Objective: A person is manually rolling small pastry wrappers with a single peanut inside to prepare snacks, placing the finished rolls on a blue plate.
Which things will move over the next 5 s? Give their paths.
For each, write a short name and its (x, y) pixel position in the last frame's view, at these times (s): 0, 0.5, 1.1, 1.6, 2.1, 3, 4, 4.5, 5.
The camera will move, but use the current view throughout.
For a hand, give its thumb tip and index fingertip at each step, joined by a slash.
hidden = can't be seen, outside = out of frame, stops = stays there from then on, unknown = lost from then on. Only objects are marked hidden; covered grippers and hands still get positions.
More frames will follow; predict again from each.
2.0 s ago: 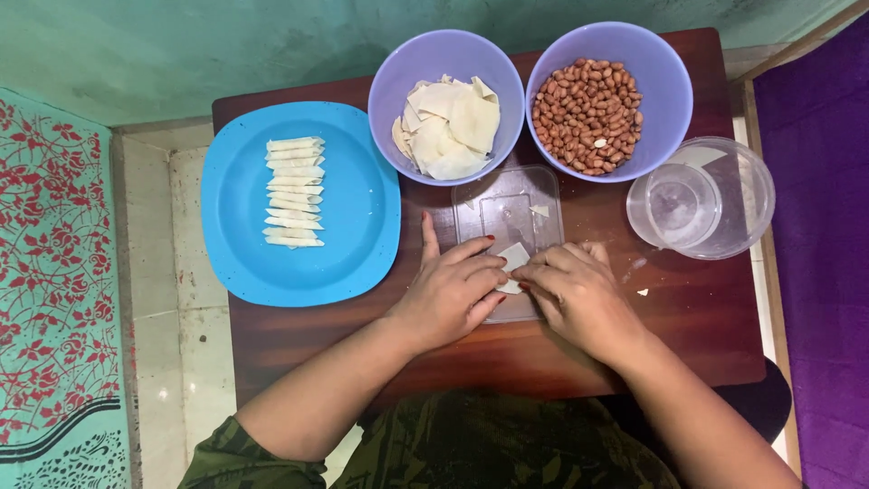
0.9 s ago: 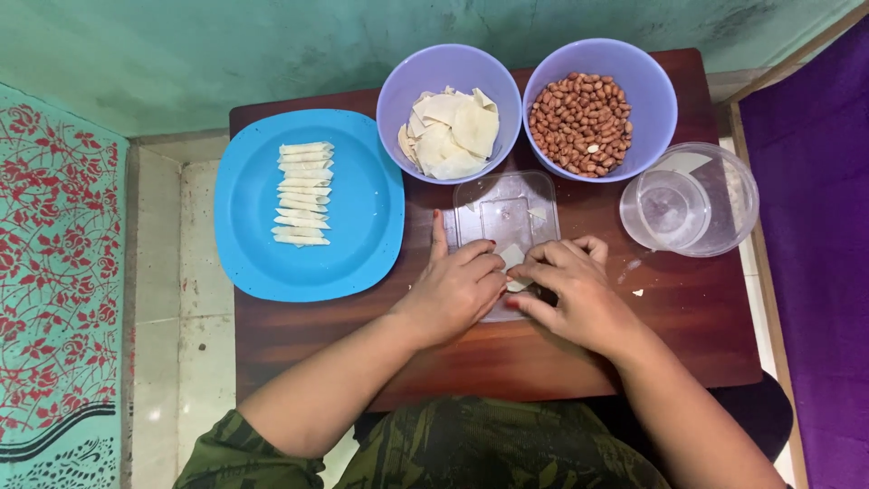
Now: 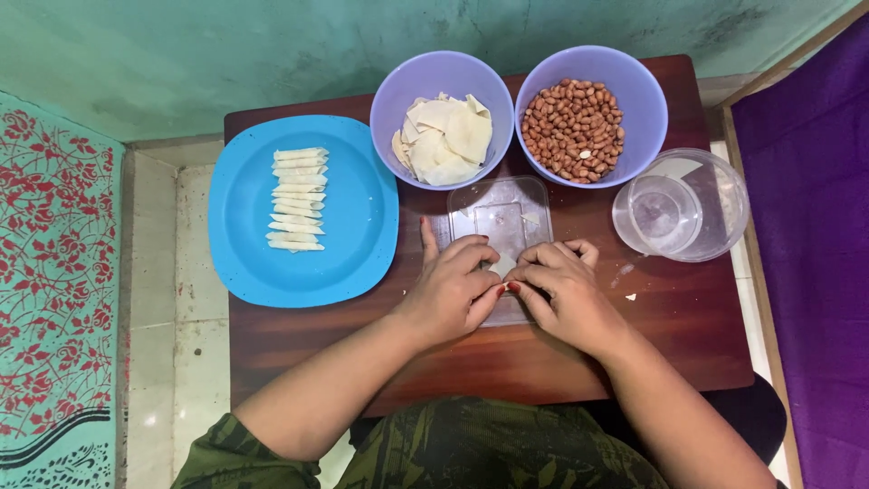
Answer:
right hand: (510, 286)/(511, 283) (512, 286)/(513, 281) (511, 288)/(515, 279) (513, 286)/(516, 280) (514, 281)/(517, 276) (519, 286)/(523, 274) (514, 280)/(519, 276) (515, 274)/(515, 270) (684, 224)/(661, 209)

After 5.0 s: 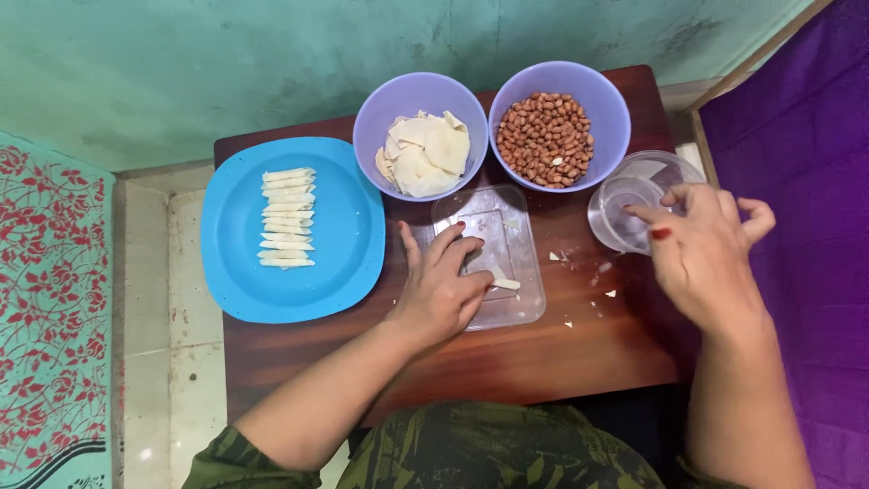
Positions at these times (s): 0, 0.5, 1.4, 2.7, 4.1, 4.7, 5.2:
right hand: (649, 221)/(630, 209) (716, 242)/(665, 192) (506, 317)/(503, 278) (520, 323)/(510, 276) (503, 294)/(506, 281) stops

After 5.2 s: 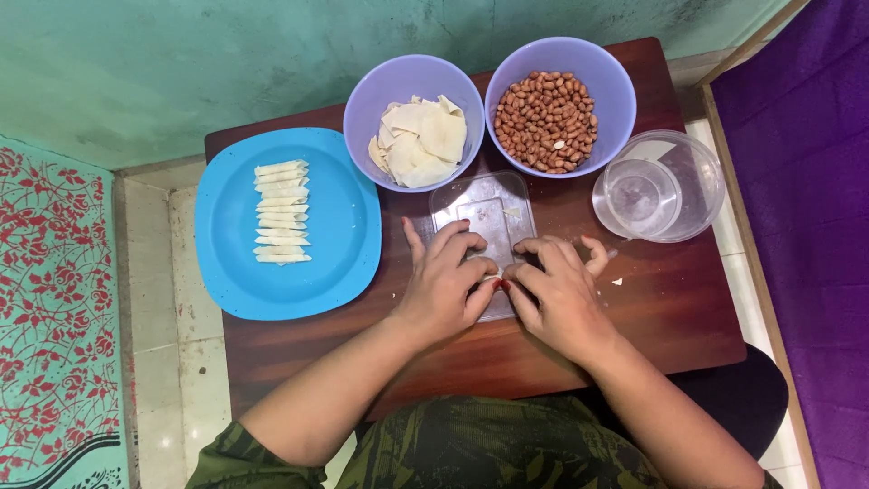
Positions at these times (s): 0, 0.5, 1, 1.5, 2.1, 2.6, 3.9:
right hand: (508, 281)/(509, 277) (506, 280)/(505, 275) (505, 278)/(506, 273) (501, 284)/(501, 277) (508, 294)/(507, 278) (512, 276)/(500, 256) (500, 272)/(506, 265)

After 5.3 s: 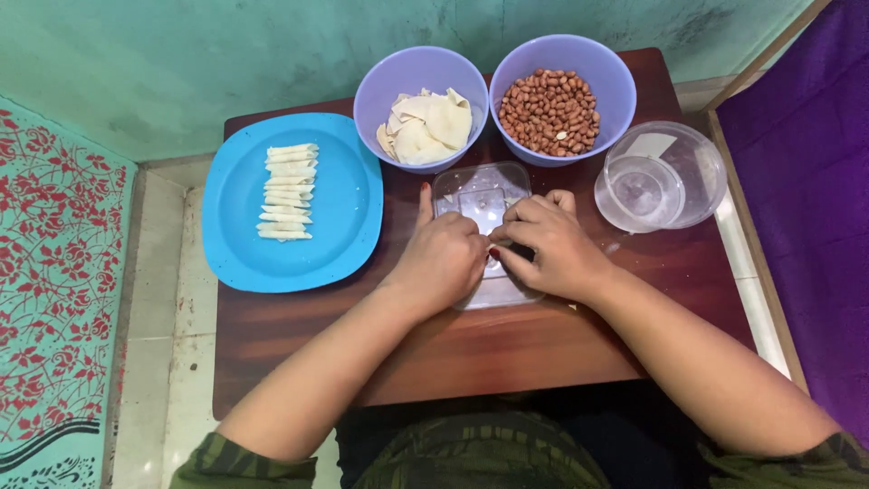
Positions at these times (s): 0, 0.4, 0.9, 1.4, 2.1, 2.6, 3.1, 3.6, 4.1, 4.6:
small white pastry wrapper roll: (490, 246) (496, 247) (492, 239) (489, 232) (489, 225) (495, 285) (509, 329) (510, 321) (506, 312) (505, 304)
left hand: (483, 248)/(479, 244) (482, 251)/(482, 245) (486, 245)/(485, 240) (483, 239)/(482, 233) (485, 231)/(482, 226) (485, 291)/(485, 287) (498, 332)/(496, 325) (506, 323)/(502, 316) (503, 320)/(499, 313) (500, 309)/(499, 306)
right hand: (495, 251)/(498, 241) (508, 264)/(501, 242) (499, 242)/(499, 235) (500, 239)/(498, 234) (499, 237)/(493, 225) (513, 307)/(498, 271) (516, 338)/(512, 321) (512, 326)/(523, 327) (511, 318)/(512, 313) (515, 313)/(512, 305)

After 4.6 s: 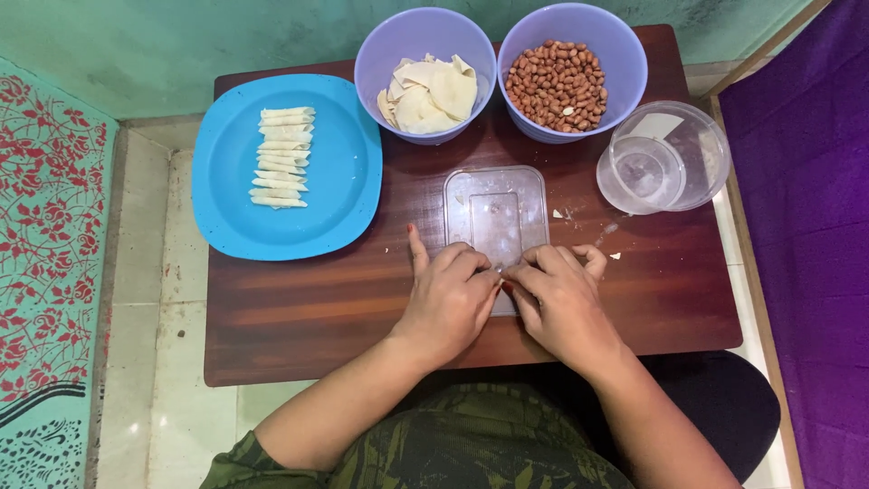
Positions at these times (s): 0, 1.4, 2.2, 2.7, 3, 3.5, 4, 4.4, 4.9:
small white pastry wrapper roll: (501, 276) (501, 265) (503, 265) (501, 259) (501, 255) (501, 252) (500, 248) (500, 248) (505, 277)
left hand: (496, 281)/(495, 278) (497, 270)/(494, 262) (495, 270)/(495, 261) (495, 264)/(495, 258) (496, 261)/(498, 249) (492, 257)/(494, 251) (491, 253)/(492, 246) (493, 251)/(492, 245) (491, 287)/(495, 287)
right hand: (510, 286)/(508, 277) (510, 266)/(507, 263) (513, 268)/(512, 263) (513, 263)/(512, 259) (510, 261)/(511, 258) (513, 258)/(512, 252) (513, 254)/(507, 246) (514, 252)/(507, 243) (514, 296)/(505, 268)

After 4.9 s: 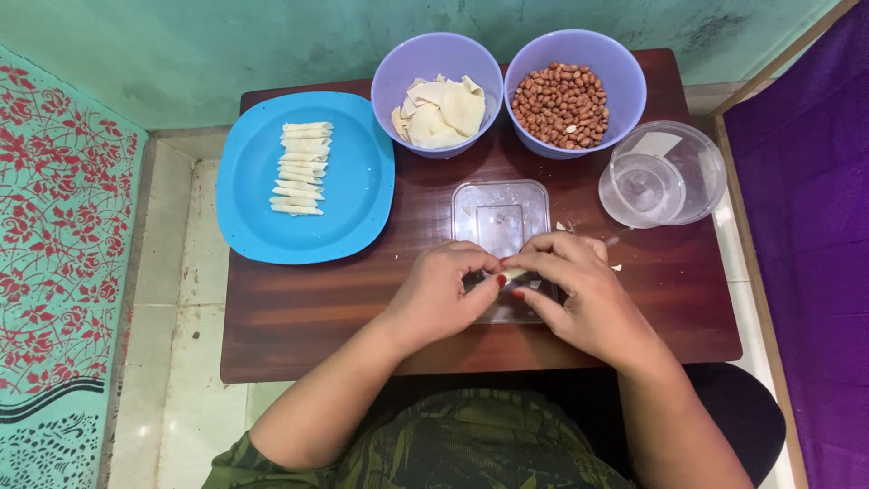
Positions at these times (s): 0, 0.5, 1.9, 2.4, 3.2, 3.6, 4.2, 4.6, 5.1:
small white pastry wrapper roll: (509, 274) (498, 292) (307, 266) (284, 237) (290, 231) (290, 232) (290, 230) hidden hidden
left hand: (496, 284)/(500, 283) (482, 303)/(491, 293) (312, 278)/(312, 267) (291, 248)/(289, 251) (282, 245)/(284, 239) (279, 235)/(279, 230) (275, 238)/(272, 226) (324, 200)/(320, 195) (431, 104)/(439, 104)
right hand: (518, 293)/(509, 265) (499, 296)/(497, 292) (325, 291)/(317, 259) (304, 251)/(296, 242) (306, 240)/(303, 238) (311, 239)/(310, 225) (432, 280)/(427, 267) (558, 294)/(564, 292) (568, 304)/(570, 290)

